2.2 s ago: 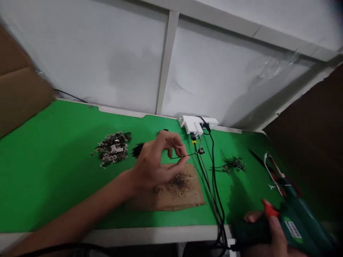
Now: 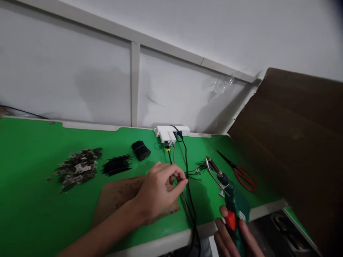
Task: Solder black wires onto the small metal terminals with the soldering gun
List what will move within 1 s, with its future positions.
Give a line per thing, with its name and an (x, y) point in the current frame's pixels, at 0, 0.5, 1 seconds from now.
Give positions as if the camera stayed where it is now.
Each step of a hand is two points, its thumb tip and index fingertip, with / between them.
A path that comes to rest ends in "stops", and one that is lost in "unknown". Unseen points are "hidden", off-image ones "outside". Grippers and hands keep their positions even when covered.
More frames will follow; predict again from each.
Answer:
scorched cardboard piece: (134, 200) (134, 200) (143, 203)
left hand: (186, 179)/(184, 183) outside/(198, 243) (149, 215)/(138, 185)

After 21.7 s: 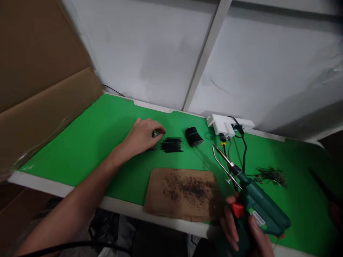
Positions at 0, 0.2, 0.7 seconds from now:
green soldering gun: (257, 207) (259, 210) (268, 216)
small metal terminal: (156, 133) (188, 165) (201, 188)
left hand: (163, 136)/(165, 137) (187, 166)/(193, 164) (200, 190)/(204, 190)
right hand: (248, 212)/(230, 200) (251, 216)/(235, 201) (260, 220)/(244, 202)

